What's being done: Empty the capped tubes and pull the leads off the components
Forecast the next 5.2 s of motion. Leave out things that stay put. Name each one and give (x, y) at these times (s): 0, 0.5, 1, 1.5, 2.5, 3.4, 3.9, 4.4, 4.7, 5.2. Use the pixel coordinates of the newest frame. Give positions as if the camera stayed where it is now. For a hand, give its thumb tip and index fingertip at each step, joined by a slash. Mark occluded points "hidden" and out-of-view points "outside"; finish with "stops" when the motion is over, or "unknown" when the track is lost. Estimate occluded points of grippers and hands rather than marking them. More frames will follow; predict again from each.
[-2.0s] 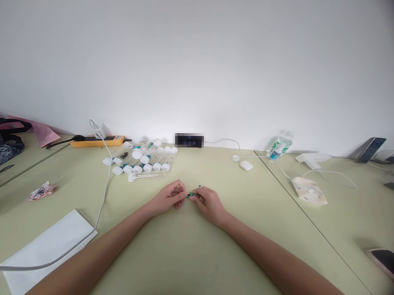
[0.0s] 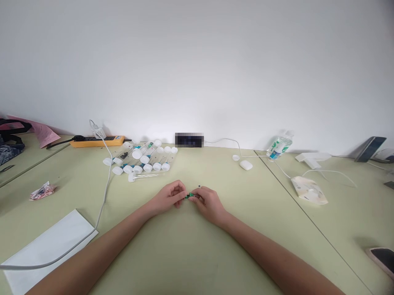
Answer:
clear tube with white end: (143, 177) (143, 177) (143, 177) (143, 177) (143, 177) (170, 197) (171, 199) (171, 200) (167, 199) (162, 195)
left hand: (188, 194)/(185, 195) (189, 199)/(186, 195) (188, 198)/(185, 195) (188, 195)/(185, 195) (180, 185)/(178, 184) (187, 196)/(191, 185) (188, 196)/(193, 184) (188, 198)/(193, 194) (181, 191)/(186, 180) (170, 186)/(172, 180)
right hand: (191, 196)/(191, 198) (192, 197)/(191, 198) (192, 196)/(191, 198) (192, 196)/(191, 198) (195, 193)/(192, 194) (197, 195)/(187, 191) (200, 193)/(192, 190) (196, 195)/(190, 200) (198, 192)/(194, 182) (196, 196)/(196, 199)

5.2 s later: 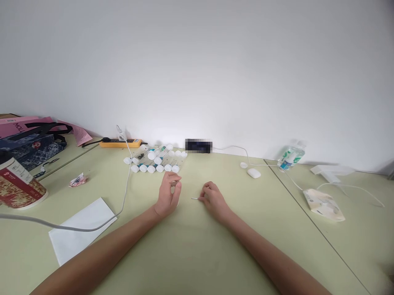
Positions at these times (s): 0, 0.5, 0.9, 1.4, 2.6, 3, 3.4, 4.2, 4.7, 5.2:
small green circuit board: hidden hidden hidden (177, 194) (180, 195) (184, 193) (190, 190) (186, 160) stops
clear tube with white end: (172, 188) (175, 188) (176, 189) (177, 188) (180, 189) (180, 190) (190, 192) (186, 160) stops
white tube cap: (243, 165) (243, 165) (243, 165) (244, 163) (182, 180) (180, 181) (189, 185) (187, 155) stops
thin metal pin: (195, 198) (196, 179) hidden hidden hidden hidden hidden hidden hidden hidden
white paper sheet: (81, 229) (81, 229) (81, 229) (81, 229) (81, 229) (81, 229) (81, 229) (22, 224) outside outside
red and white wrapper: (78, 180) (78, 180) (78, 180) (78, 180) (78, 180) (78, 180) (78, 180) (78, 180) (74, 175) (64, 176)
left hand: (179, 184)/(181, 179) (182, 186)/(180, 172) (184, 187)/(182, 172) (185, 189)/(183, 174) (190, 192)/(194, 190) (191, 193)/(194, 189) (107, 277)/(122, 248) unknown
right hand: (202, 198)/(202, 200) (205, 177)/(204, 182) (189, 167)/(183, 164) (232, 167)/(235, 166) (180, 180)/(177, 179) (179, 182)/(173, 177) (194, 204)/(183, 206) (184, 176)/(177, 173) (182, 177)/(187, 163) (179, 174)/(183, 161)

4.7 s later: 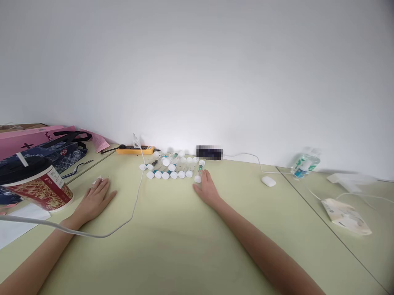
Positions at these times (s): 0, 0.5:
red and white wrapper: (97, 181) (89, 181)

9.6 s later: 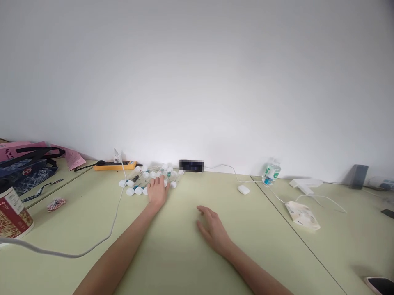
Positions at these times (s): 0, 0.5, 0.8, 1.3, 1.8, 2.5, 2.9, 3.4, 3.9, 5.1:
clear tube with white end: (159, 184) (191, 209) (202, 212) (204, 215) (193, 208) (178, 198) (167, 186) (178, 186) (185, 193) (202, 192)
white tube cap: hidden (211, 209) (217, 209) hidden hidden hidden (221, 215) (219, 211) (241, 178) (241, 178)
green component with metal lead: hidden hidden (199, 214) (196, 212) (192, 210) (202, 206) stops
clear tube with white caps: hidden hidden hidden hidden hidden (178, 181) (178, 181) (178, 181) (178, 181) (206, 207)
left hand: (168, 183)/(164, 179) (202, 211)/(207, 206) (203, 217)/(201, 209) (204, 218)/(200, 221) (192, 207)/(192, 212) (178, 191)/(173, 197) (169, 188)/(167, 187) (179, 196)/(183, 186) (181, 195)/(185, 187) (202, 209)/(201, 206)
right hand: (201, 222)/(197, 210) (208, 205)/(202, 207) (214, 199)/(212, 209) (215, 203)/(214, 214) (214, 205)/(212, 204) (211, 212)/(209, 217) (221, 219)/(212, 212) (226, 198)/(230, 205) (209, 208)/(212, 198) (216, 201)/(214, 208)

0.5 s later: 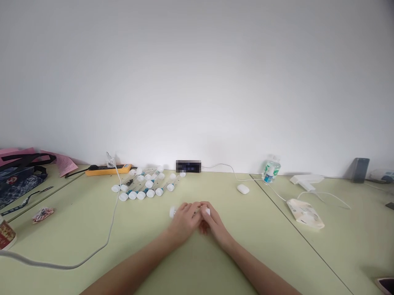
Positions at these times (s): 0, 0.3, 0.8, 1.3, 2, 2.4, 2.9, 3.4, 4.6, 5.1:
clear tube with white end: (188, 212) (200, 214) (202, 218) (190, 211) (174, 201) (162, 189) (174, 188) (181, 195) (198, 194) (198, 194)
white tube cap: (208, 212) (215, 211) hidden hidden hidden (219, 218) (217, 213) (239, 176) stops
green component with metal lead: hidden (197, 217) (193, 216) (188, 214) (200, 208) stops
clear tube with white caps: hidden hidden hidden hidden (171, 184) (171, 184) (171, 184) (171, 184) (201, 211) (203, 210)
left hand: (199, 214)/(205, 208) (201, 220)/(198, 212) (201, 222)/(197, 225) (188, 211)/(189, 216) (173, 194)/(168, 201) (164, 191)/(162, 190) (175, 199)/(179, 188) (178, 198)/(181, 189) (199, 212)/(198, 209) (199, 209)/(199, 211)
right hand: (205, 208)/(199, 210) (212, 200)/(210, 211) (212, 205)/(212, 216) (211, 207)/(209, 206) (209, 215)/(207, 220) (219, 221)/(210, 215) (224, 199)/(229, 206) (207, 209)/(210, 199) (214, 202)/(212, 210) (217, 200)/(214, 209)

